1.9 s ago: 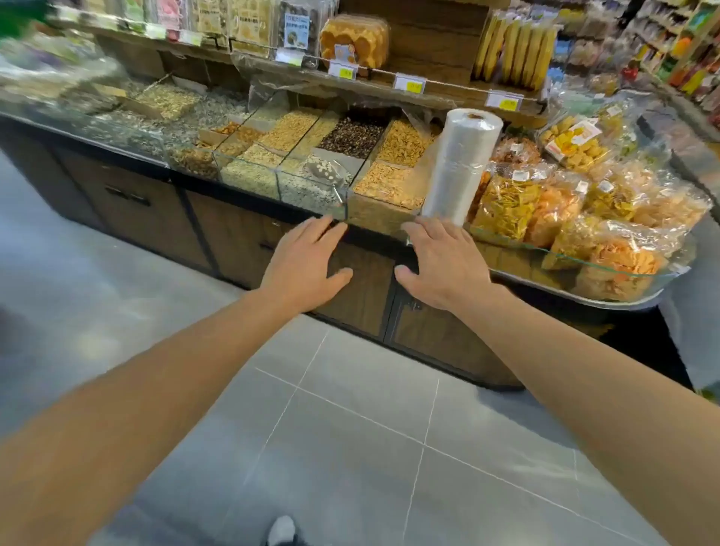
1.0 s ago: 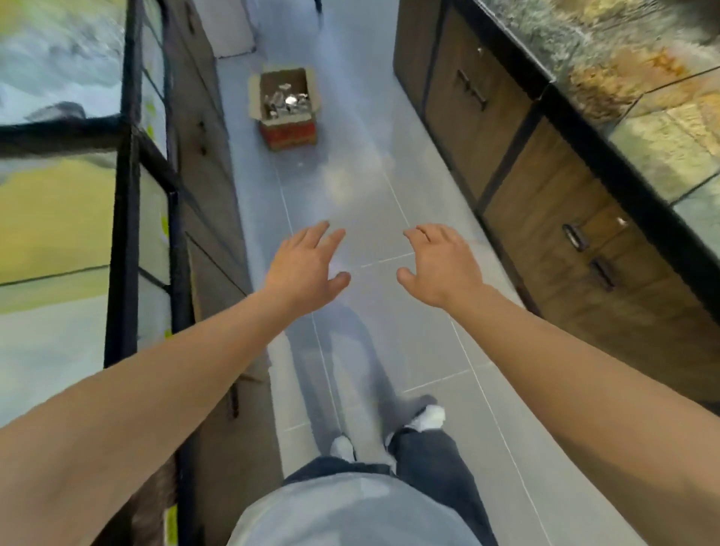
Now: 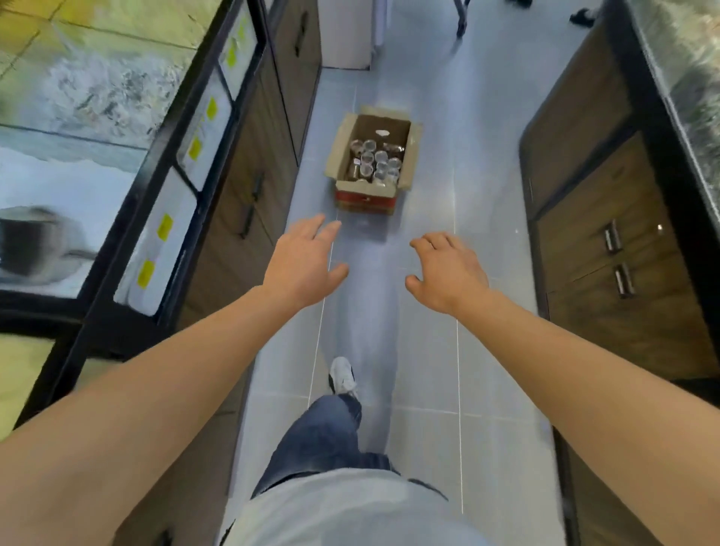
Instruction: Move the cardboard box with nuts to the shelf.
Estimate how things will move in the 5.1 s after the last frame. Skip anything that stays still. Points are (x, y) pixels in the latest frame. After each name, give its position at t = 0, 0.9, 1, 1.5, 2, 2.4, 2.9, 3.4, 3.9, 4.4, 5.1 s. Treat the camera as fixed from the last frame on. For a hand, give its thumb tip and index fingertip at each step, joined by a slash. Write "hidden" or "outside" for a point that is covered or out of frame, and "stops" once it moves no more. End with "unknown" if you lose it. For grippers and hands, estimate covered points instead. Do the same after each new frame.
open cardboard box: (375, 159) (375, 159) (375, 159) (375, 159) (375, 159) (377, 162) (392, 143) (458, 112) (533, 134) (506, 172) (426, 358)
left hand: (346, 263)/(333, 220) (369, 63)/(360, 47) (367, 59)/(360, 45) (359, 96)/(356, 89) (356, 140)/(351, 131) (349, 153)/(351, 131) (362, 123)/(369, 103) (428, 71)/(452, 53) (528, 80)/(569, 72) (567, 130)/(615, 140) (529, 347)/(576, 417)
right hand: (410, 272)/(416, 238) (408, 73)/(412, 64) (405, 73)/(411, 65) (398, 107)/(405, 107) (397, 155)/(409, 148) (401, 160)/(408, 144) (423, 143)/(431, 126) (491, 125)/(514, 107) (544, 160)/(590, 151) (471, 188)/(508, 205) (328, 374)/(335, 446)

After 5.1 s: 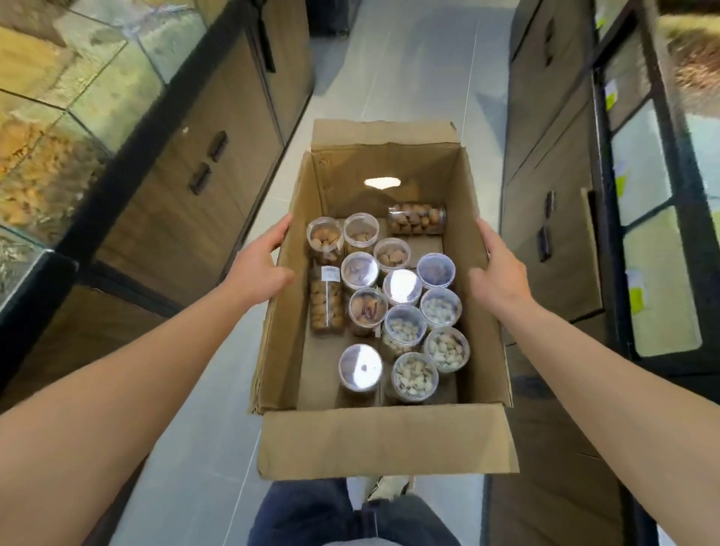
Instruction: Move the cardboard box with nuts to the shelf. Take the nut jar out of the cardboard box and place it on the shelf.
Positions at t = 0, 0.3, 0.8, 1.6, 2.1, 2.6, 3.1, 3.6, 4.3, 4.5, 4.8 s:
open cardboard box: (382, 287) (404, 172) (472, 72) outside (502, 6) (477, 67) (474, 92) stops
clear jar of pistachios: (403, 329) (403, 329) (403, 329) (403, 329) (403, 329) (403, 329) (403, 329) (403, 329) (403, 329) (475, 104) (475, 91)
clear jar of pistachios: (439, 308) (439, 308) (439, 308) (439, 308) (439, 308) (439, 308) (439, 308) (439, 308) (439, 308) (439, 308) (448, 268)
left hand: (295, 272)/(292, 208) (335, 150)/(342, 97) (412, 55)/(427, 6) outside outside (449, 62)/(452, 46) (449, 87)/(451, 73) (463, 80)/(463, 75) (473, 112)/(480, 106) (473, 108)/(475, 99) (473, 94)/(472, 87)
right hand: (483, 271)/(480, 217) (490, 175)/(499, 126) (544, 78)/(556, 38) outside (541, 6)/outside (505, 70)/(510, 55) (499, 95)/(504, 81) (492, 91)/(494, 85) (493, 99)/(493, 96) (489, 101)/(490, 97) (482, 114)/(490, 104)

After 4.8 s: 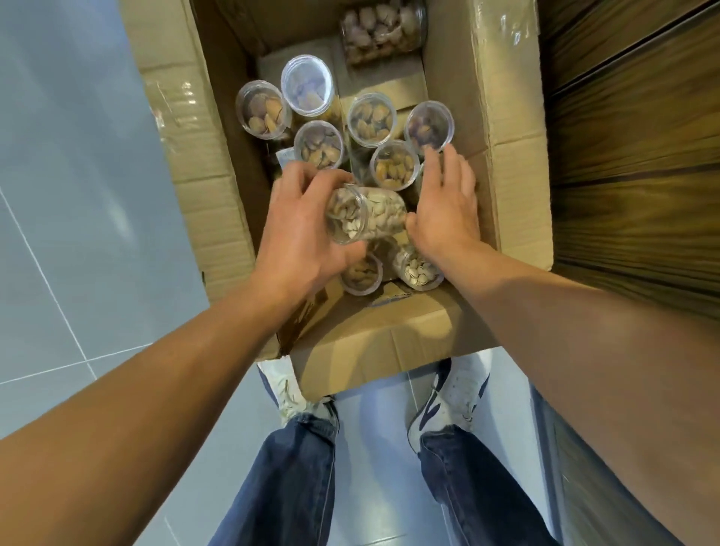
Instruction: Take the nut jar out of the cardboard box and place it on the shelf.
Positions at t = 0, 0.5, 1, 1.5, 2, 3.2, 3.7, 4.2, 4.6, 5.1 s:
clear jar of pistachios: (366, 213) (335, 216) hidden hidden hidden hidden hidden hidden hidden hidden
clear jar of pistachios: (433, 199) (420, 211) hidden hidden hidden hidden hidden hidden hidden hidden
left hand: (367, 244)/(345, 178) (332, 258)/(303, 177) unknown
right hand: (418, 214)/(433, 149) (425, 235)/(448, 175) unknown

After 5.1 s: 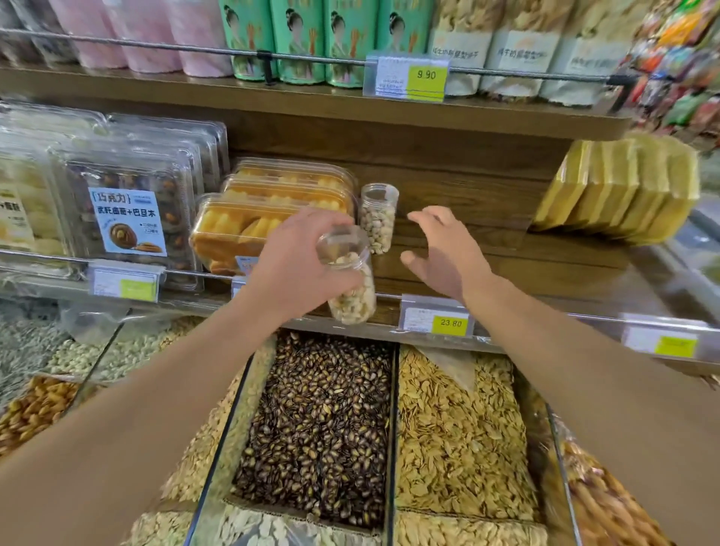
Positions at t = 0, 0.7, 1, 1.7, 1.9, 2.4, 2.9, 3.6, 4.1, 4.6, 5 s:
clear jar of pistachios: (348, 276) (433, 230) (419, 227) (415, 216) stops
left hand: (360, 274)/(357, 222) (454, 224)/(452, 185) (434, 214)/(434, 190) (439, 295)/(441, 251) (408, 406)/(415, 351) outside unknown
right hand: (404, 252)/(411, 214) (490, 274)/(493, 237) (469, 265)/(472, 235) (490, 318)/(502, 267) (477, 436)/(494, 373) outside unknown

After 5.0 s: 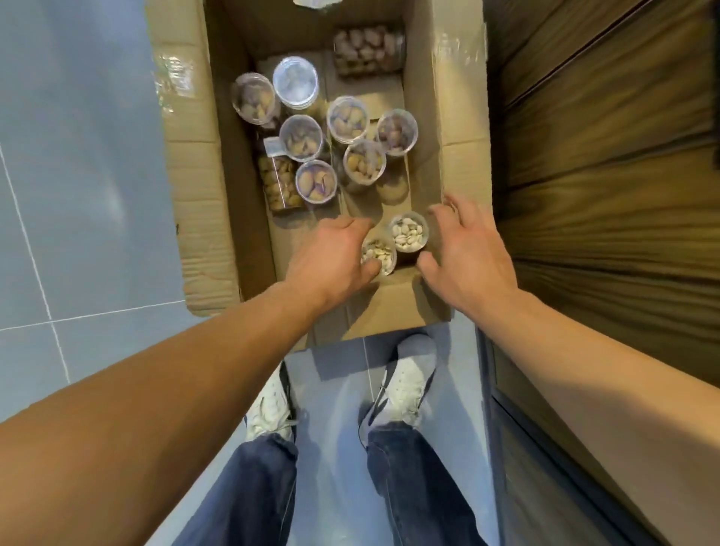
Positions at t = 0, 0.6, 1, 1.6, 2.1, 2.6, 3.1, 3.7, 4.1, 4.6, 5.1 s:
clear jar of pistachios: (378, 258) (373, 247) (305, 205) (258, 200) hidden hidden hidden hidden hidden hidden hidden
clear jar of pistachios: (408, 233) (408, 233) (391, 233) (365, 208) hidden hidden hidden hidden hidden hidden hidden
left hand: (376, 262)/(367, 222) (384, 265)/(374, 231) (307, 235)/(298, 185) (260, 222)/(245, 167) unknown
right hand: (423, 252)/(434, 208) (427, 253)/(438, 209) (389, 255)/(390, 209) (380, 238)/(380, 187) unknown

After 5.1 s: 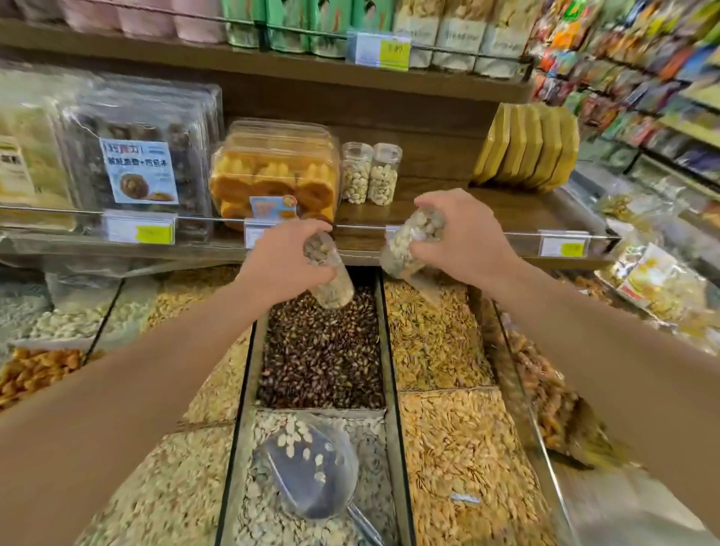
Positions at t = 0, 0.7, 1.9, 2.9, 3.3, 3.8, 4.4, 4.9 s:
clear jar of pistachios: (327, 270) (329, 232) (399, 188) (384, 187) (384, 187) hidden hidden hidden
clear jar of pistachios: (411, 242) (360, 185) (361, 190) (361, 190) (361, 190) hidden hidden hidden
left hand: (335, 270)/(331, 226) (338, 222)/(333, 188) (424, 176)/(420, 151) (422, 215)/(422, 186) (442, 422)/(456, 379) outside unknown
right hand: (414, 245)/(415, 201) (356, 179)/(357, 150) (450, 232)/(453, 197) (444, 245)/(451, 209) (474, 447)/(496, 400) outside unknown

